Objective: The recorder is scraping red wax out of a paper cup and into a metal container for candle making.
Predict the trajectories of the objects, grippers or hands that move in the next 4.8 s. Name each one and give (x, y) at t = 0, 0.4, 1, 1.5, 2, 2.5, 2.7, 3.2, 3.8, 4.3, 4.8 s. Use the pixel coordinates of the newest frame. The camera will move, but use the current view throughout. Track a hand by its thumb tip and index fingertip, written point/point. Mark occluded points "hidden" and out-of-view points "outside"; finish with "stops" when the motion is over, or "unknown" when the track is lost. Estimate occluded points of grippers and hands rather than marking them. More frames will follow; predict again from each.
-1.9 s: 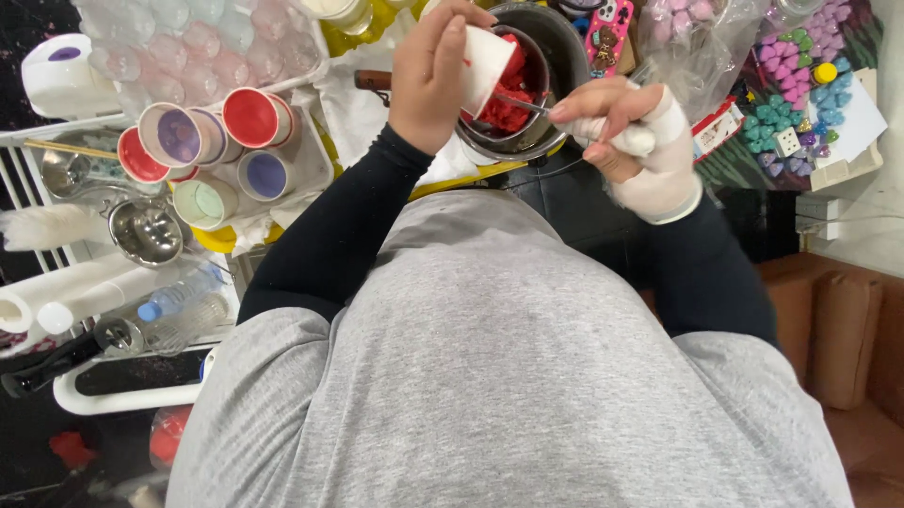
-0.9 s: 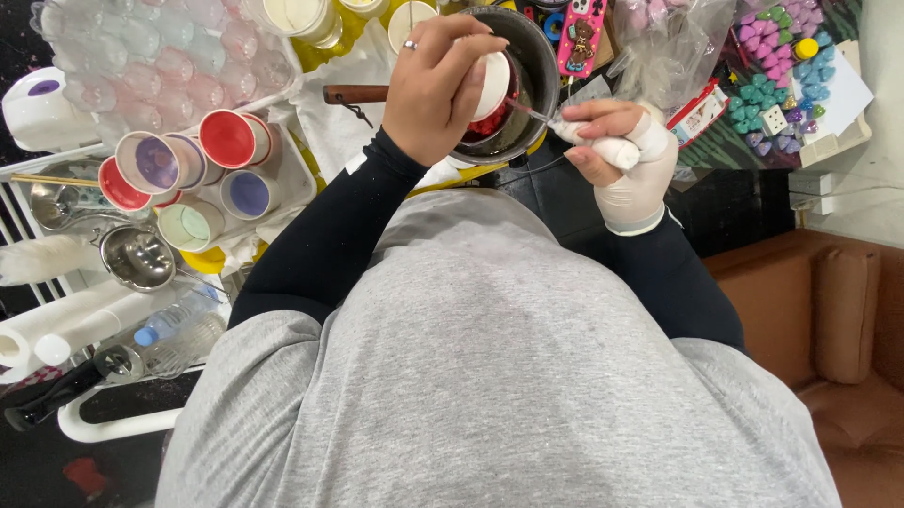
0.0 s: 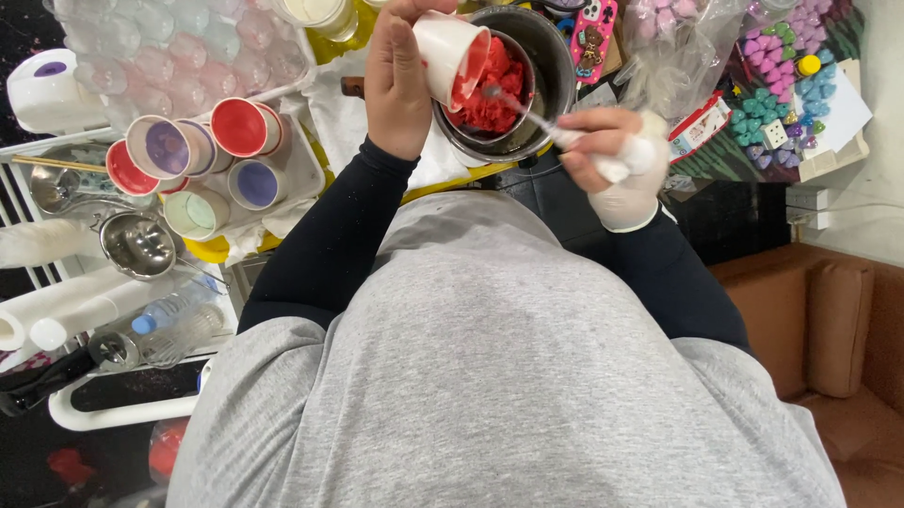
white paper cup with red wax residue: (452, 59) (463, 56) (486, 61) (450, 69) (404, 103) (399, 95) (391, 80) stops
metal spoon with white wrapped handle: (558, 133) (592, 119) (561, 112) (553, 114) (569, 104) (590, 132) (589, 136) (602, 137) (619, 100) (594, 61) (600, 43)
left hand: (395, 34)/(442, 12) (409, 20)/(455, 13) (456, 31)/(488, 20) (376, 31)/(442, 25) (317, 71)/(379, 60) (317, 60)/(377, 52) (308, 45)/(367, 36) stops
right hand: (570, 145)/(583, 142) (635, 128)/(631, 132) (576, 111)/(585, 117) (554, 126)/(565, 123) (585, 119)/(598, 112) (611, 142)/(632, 136) (609, 148)/(630, 144) (621, 144)/(645, 147) (660, 90)/(676, 82) (634, 0)/(645, 14) outside/(628, 6)

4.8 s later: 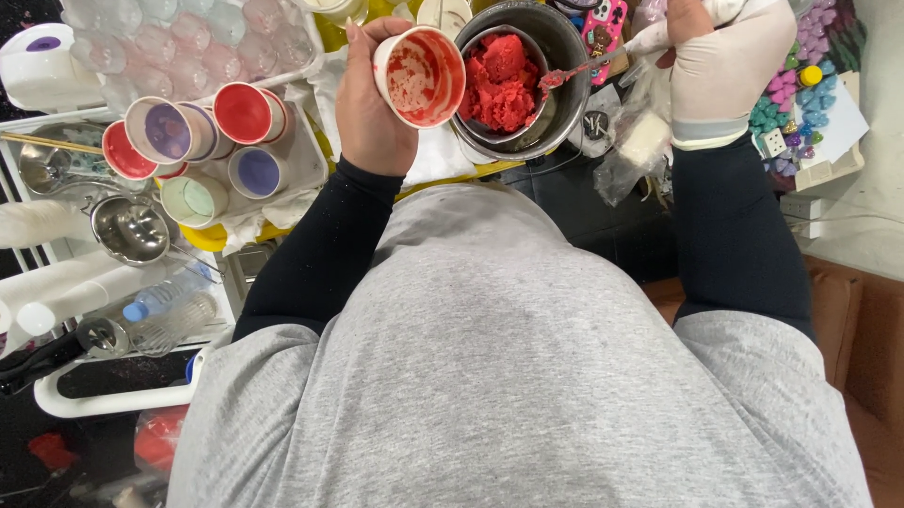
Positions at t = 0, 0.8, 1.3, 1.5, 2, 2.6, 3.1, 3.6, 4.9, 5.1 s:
white paper cup with red wax residue: (420, 75) (419, 76) (422, 79) (423, 79) (430, 80) (453, 98) (442, 117) (418, 123) (371, 119) (370, 127)
metal spoon with white wrapped handle: (633, 47) (632, 34) (624, 63) (630, 71) (626, 80) (591, 117) (479, 161) (443, 169) (445, 196) (441, 172)
left hand: (343, 32)/(401, 29) (346, 34)/(402, 31) (347, 37)/(404, 34) (351, 36)/(405, 34) (360, 34)/(414, 37) (405, 68)/(441, 48) (392, 66)/(459, 80) (342, 82)/(408, 85) (286, 123)/(345, 80) (295, 153)/(333, 94)
right hand: outside/(664, 11) outside/(667, 6) (662, 35)/(661, 30) (654, 47)/(673, 42) (642, 69)/(655, 69) (637, 142)/(681, 124) (491, 212)/(510, 202) (446, 219)/(464, 220) (453, 242)/(466, 241) (444, 205)/(460, 201)

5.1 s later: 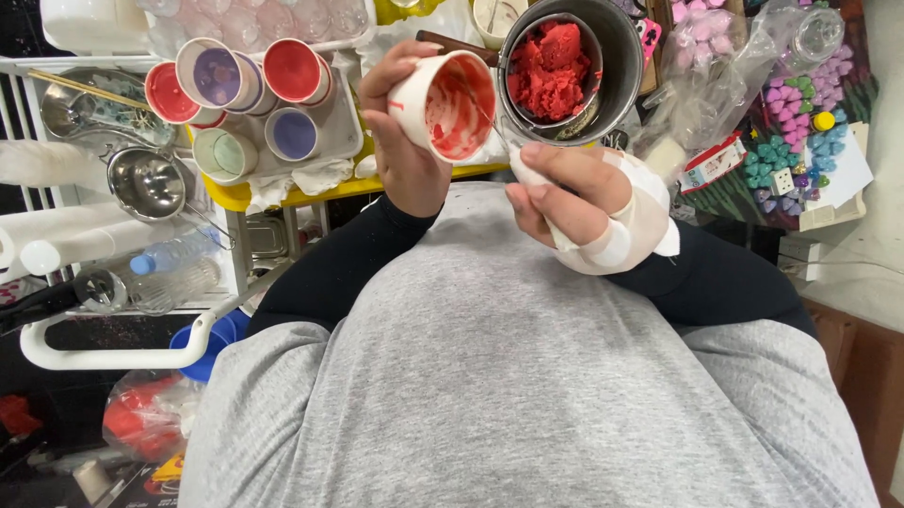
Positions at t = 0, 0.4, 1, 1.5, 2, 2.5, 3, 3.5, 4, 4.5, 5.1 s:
white paper cup with red wax residue: (444, 106) (446, 111) (460, 116) (462, 120) (468, 125) (455, 135) (460, 136) (443, 129) (444, 123) (437, 117) (440, 111)
metal spoon with white wrapped handle: (517, 158) (497, 180) (508, 167) (527, 174) (503, 185) (495, 182) (510, 194) (504, 165) (473, 194) (507, 172) (513, 183)
left hand: (367, 121)/(413, 68) (361, 115)/(416, 74) (395, 83)/(439, 73) (394, 63)/(455, 70) (399, 65)/(464, 75) (383, 58)/(462, 89) (390, 57)/(474, 94) (364, 62)/(448, 85) (360, 65)/(448, 79) (350, 60)/(440, 72) (363, 42)/(444, 71)
right hand: (509, 192)/(539, 188) (496, 221)/(528, 222) (498, 218)/(526, 218) (522, 259)/(558, 242) (506, 240)/(534, 225) (505, 243)/(533, 226) (500, 240)/(524, 224) (505, 188)/(530, 171) (512, 257)/(502, 239) (550, 231)/(557, 225) (567, 242)/(567, 236)

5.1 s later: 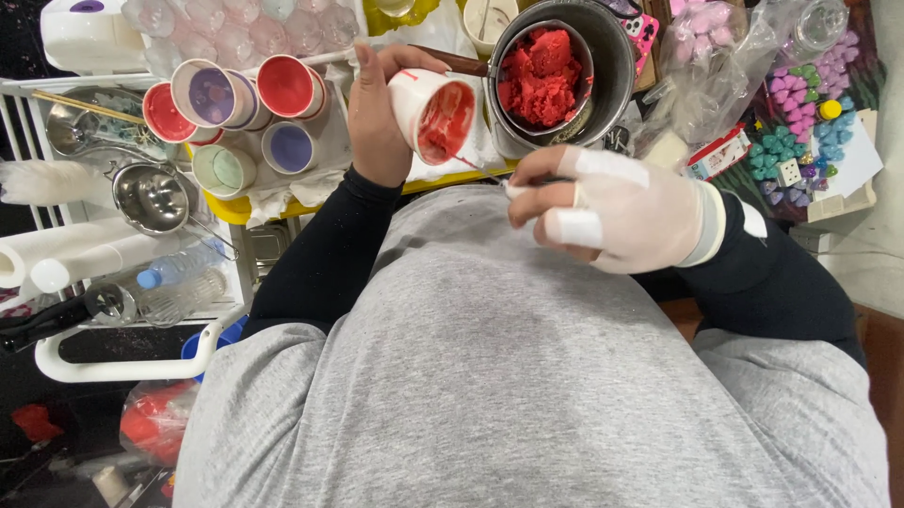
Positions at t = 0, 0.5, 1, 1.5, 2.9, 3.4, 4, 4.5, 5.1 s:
white paper cup with red wax residue: (432, 114) (442, 106) (451, 111) (457, 115) (453, 114) (454, 118) (457, 114) (457, 119) (447, 110)
metal spoon with white wrapped handle: (506, 185) (526, 138) (527, 128) (545, 125) (533, 144) (537, 168) (545, 142) (529, 165) (535, 164)
left hand: (352, 49)/(435, 74) (369, 44)/(445, 70) (399, 42)/(456, 78) (427, 54)/(461, 77) (419, 61)/(453, 72) (415, 67)/(449, 78) (417, 70)/(449, 72) (422, 75)/(453, 78) (403, 70)/(436, 66)
right hand: (562, 242)/(562, 236) (536, 172)/(545, 156) (567, 151)/(531, 121) (573, 166)/(555, 126) (548, 182)/(536, 152) (550, 192)/(539, 164) (564, 168)/(553, 144) (545, 186)/(532, 156) (549, 184)/(542, 160)

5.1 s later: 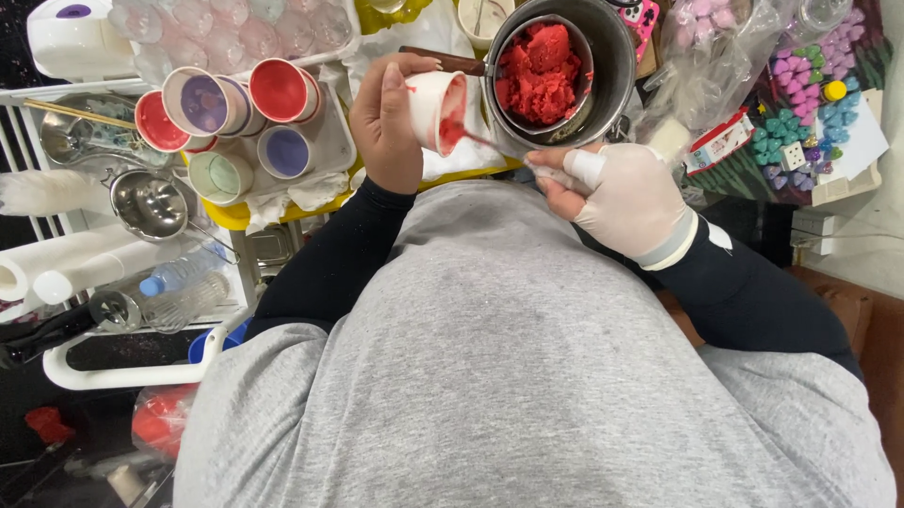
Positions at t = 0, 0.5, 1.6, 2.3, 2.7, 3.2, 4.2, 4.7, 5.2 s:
white paper cup with red wax residue: (436, 111) (447, 108) (438, 116) (440, 100) (457, 104) (467, 110) (454, 88) (437, 72) (432, 70)
metal spoon with white wrapped handle: (527, 162) (540, 124) (511, 147) (535, 111) (527, 146) (538, 157) (611, 121) (605, 123) (618, 120)
left hand: (390, 74)/(424, 68) (401, 72)/(436, 62) (395, 88)/(425, 74) (382, 64)/(427, 45) (409, 61)/(453, 51) (428, 71)/(466, 60) (403, 41)/(454, 37) (382, 20)/(435, 19) (375, 15)/(431, 19)
right hand: (542, 182)/(534, 158) (550, 144)/(530, 115) (531, 167)/(506, 134) (544, 128)/(521, 108) (560, 175)/(534, 142) (541, 173)/(533, 146) (624, 153)/(616, 130) (640, 162)/(610, 134) (660, 151)/(620, 129)

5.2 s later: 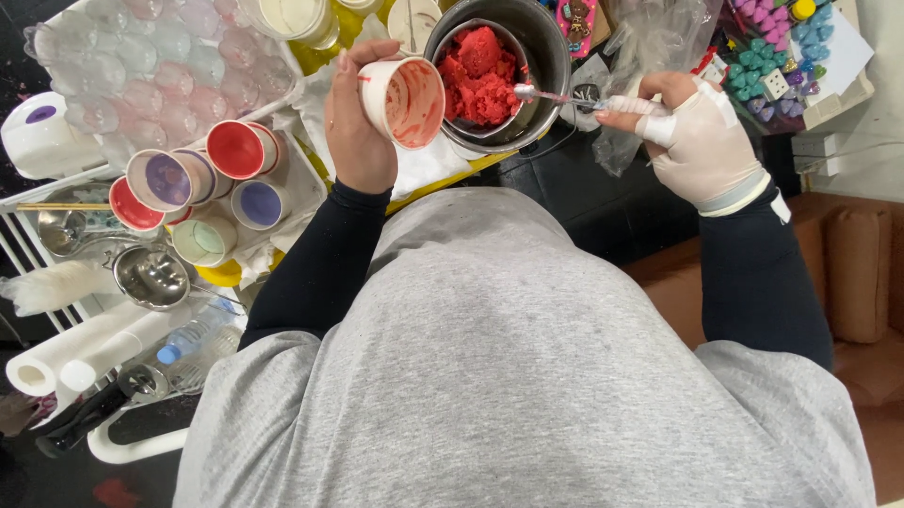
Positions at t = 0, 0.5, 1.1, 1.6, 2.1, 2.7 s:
metal spoon with white wrapped handle: (599, 104) (576, 80) (592, 90) (592, 87) (598, 95) (617, 92)
right hand: (649, 126)/(603, 114) (611, 101)/(589, 90) (621, 109)/(599, 88) (624, 105)/(602, 88) (637, 118)/(610, 108) (660, 112)/(625, 99)

